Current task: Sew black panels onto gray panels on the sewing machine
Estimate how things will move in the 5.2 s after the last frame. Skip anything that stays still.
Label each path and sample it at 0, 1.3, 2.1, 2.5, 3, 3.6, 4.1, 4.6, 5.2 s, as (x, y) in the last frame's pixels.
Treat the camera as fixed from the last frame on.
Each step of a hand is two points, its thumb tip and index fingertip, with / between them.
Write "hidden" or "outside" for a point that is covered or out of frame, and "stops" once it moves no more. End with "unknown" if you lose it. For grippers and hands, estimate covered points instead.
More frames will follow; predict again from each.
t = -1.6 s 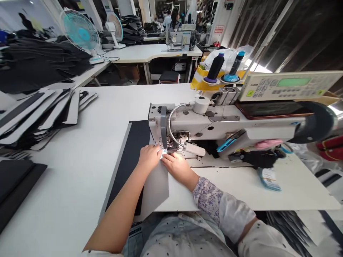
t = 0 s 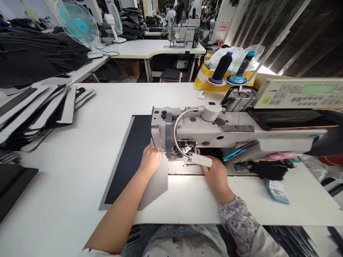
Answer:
gray and black panel with tabs: (135, 158) (136, 157) (140, 140) (141, 139) (122, 170) (121, 172) (124, 171) (124, 166) (128, 147)
small white label: hidden hidden hidden hidden (139, 147) (139, 146) (140, 147) (140, 143) (143, 128)
left hand: (157, 154)/(160, 155) (163, 162)/(167, 159) (160, 158)/(161, 156) (159, 155)/(161, 153) (160, 168)/(168, 162) (165, 166)/(168, 162) (167, 187)/(174, 172) (163, 178)/(172, 173) (157, 157)/(161, 156)
right hand: (204, 162)/(199, 159) (174, 161)/(171, 159) (168, 168)/(166, 161) (167, 166)/(167, 157) (167, 173)/(169, 177) (171, 177)/(176, 184) (175, 178)/(178, 184) (170, 179)/(172, 181) (168, 164)/(167, 159)

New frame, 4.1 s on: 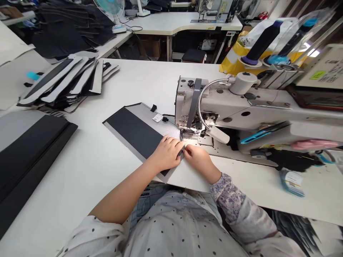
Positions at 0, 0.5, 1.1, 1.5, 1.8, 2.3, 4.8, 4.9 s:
gray and black panel with tabs: (142, 136) (143, 132) (146, 117) (144, 117) (143, 119) (133, 142) hidden (140, 164)
small white label: (158, 118) (158, 114) (161, 101) (160, 101) (158, 103) (139, 120) hidden (120, 163)
left hand: (178, 155)/(186, 144) (175, 148)/(183, 146) (171, 130)/(174, 131) (171, 129)/(174, 128) (170, 127)/(173, 126) (176, 137)/(180, 135) unknown
right hand: (185, 151)/(188, 156) (181, 150)/(182, 153) (181, 139)/(180, 135) (181, 138)/(180, 134) (181, 137)/(182, 135) (181, 137)/(182, 139) unknown

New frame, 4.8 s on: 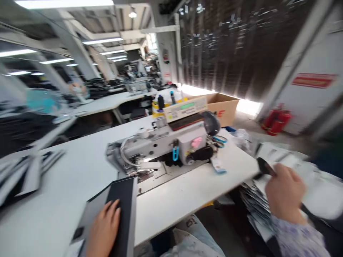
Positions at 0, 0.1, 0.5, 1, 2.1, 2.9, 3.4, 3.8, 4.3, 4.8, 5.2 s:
gray and black panel with tabs: hidden (91, 245) outside outside outside outside outside (104, 245) (110, 227) (111, 206) (114, 192)
long gray fabric strip: hidden hidden (87, 239) (124, 244) (130, 252) (133, 255) (138, 252) (137, 247) (136, 231) (136, 216) (135, 185)
small white label: hidden outside outside outside outside outside (82, 255) (86, 239) (92, 219) (97, 197) (101, 183)

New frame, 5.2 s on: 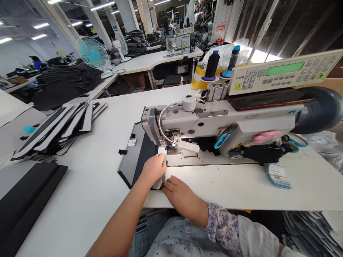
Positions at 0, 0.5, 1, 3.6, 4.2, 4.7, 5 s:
gray and black panel with tabs: (143, 153) (144, 144) (143, 134) hidden hidden hidden hidden
plain gray panel: hidden hidden hidden hidden (106, 173) (140, 155) (140, 157)
small white label: (132, 142) (134, 133) (136, 124) hidden hidden hidden hidden
left hand: (160, 163)/(165, 157) (160, 172)/(165, 166) (161, 157)/(164, 154) unknown
right hand: (167, 195)/(163, 192) (167, 175)/(165, 174) (167, 160)/(164, 159) (175, 176)/(172, 169) (166, 179)/(161, 172) (169, 181)/(160, 174) (169, 186)/(168, 186)

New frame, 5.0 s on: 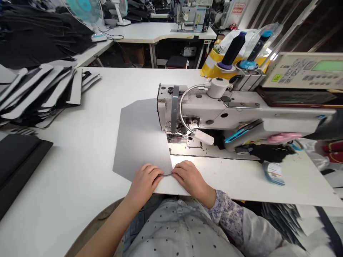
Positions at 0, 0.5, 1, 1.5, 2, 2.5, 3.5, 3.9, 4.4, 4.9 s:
plain gray panel: (142, 141) (140, 140) (144, 118) (144, 116) (144, 112) (144, 110) (114, 166) (116, 163) (119, 167) (129, 167)
left hand: (162, 175)/(163, 175) (162, 174)/(166, 172) (162, 146)/(166, 145) (162, 142)/(166, 142) (160, 137)/(165, 139) (148, 133)/(148, 133) (163, 147)/(170, 142) (163, 146)/(170, 140) (150, 145)/(153, 138) outside
right hand: (172, 174)/(171, 173) (173, 169)/(173, 171) (170, 151)/(169, 146) (170, 147)/(168, 142) (170, 145)/(169, 139) (170, 144)/(170, 142) (168, 149)/(172, 154) (168, 149)/(172, 154) (167, 150)/(174, 156) (167, 155)/(175, 159)

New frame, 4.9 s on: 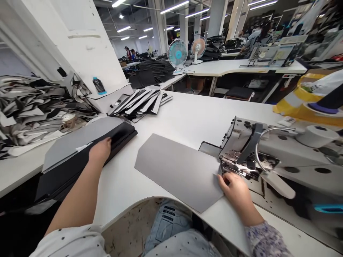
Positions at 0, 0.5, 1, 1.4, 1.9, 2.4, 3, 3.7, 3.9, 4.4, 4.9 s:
plain gray panel: (180, 170) (171, 173) (172, 174) (176, 174) (176, 174) (173, 167) (177, 161) (181, 147) (181, 148) (182, 146) (181, 150)
black rectangular panel: (86, 161) (175, 156) (177, 155) (186, 159) (184, 160) (180, 152) (184, 147) (187, 135) (187, 136) (188, 135) (188, 138)
left hand: (111, 141)/(109, 138) (182, 173)/(196, 171) (213, 181)/(221, 171) (158, 144)/(156, 142) (151, 145)/(148, 142) (215, 172)/(217, 162) (214, 166)/(225, 167) (213, 153)/(216, 156) (214, 156)/(217, 158) (213, 158)/(218, 159) (209, 160)/(208, 159)
right hand: (218, 177)/(225, 185) (223, 173)/(227, 181) (223, 172)/(225, 179) (190, 199)/(186, 191) (190, 197)/(185, 189) (224, 172)/(219, 170) (228, 171)/(223, 170) (227, 170)/(222, 165) (228, 172)/(222, 164) (227, 173)/(221, 163) (226, 165)/(225, 169)

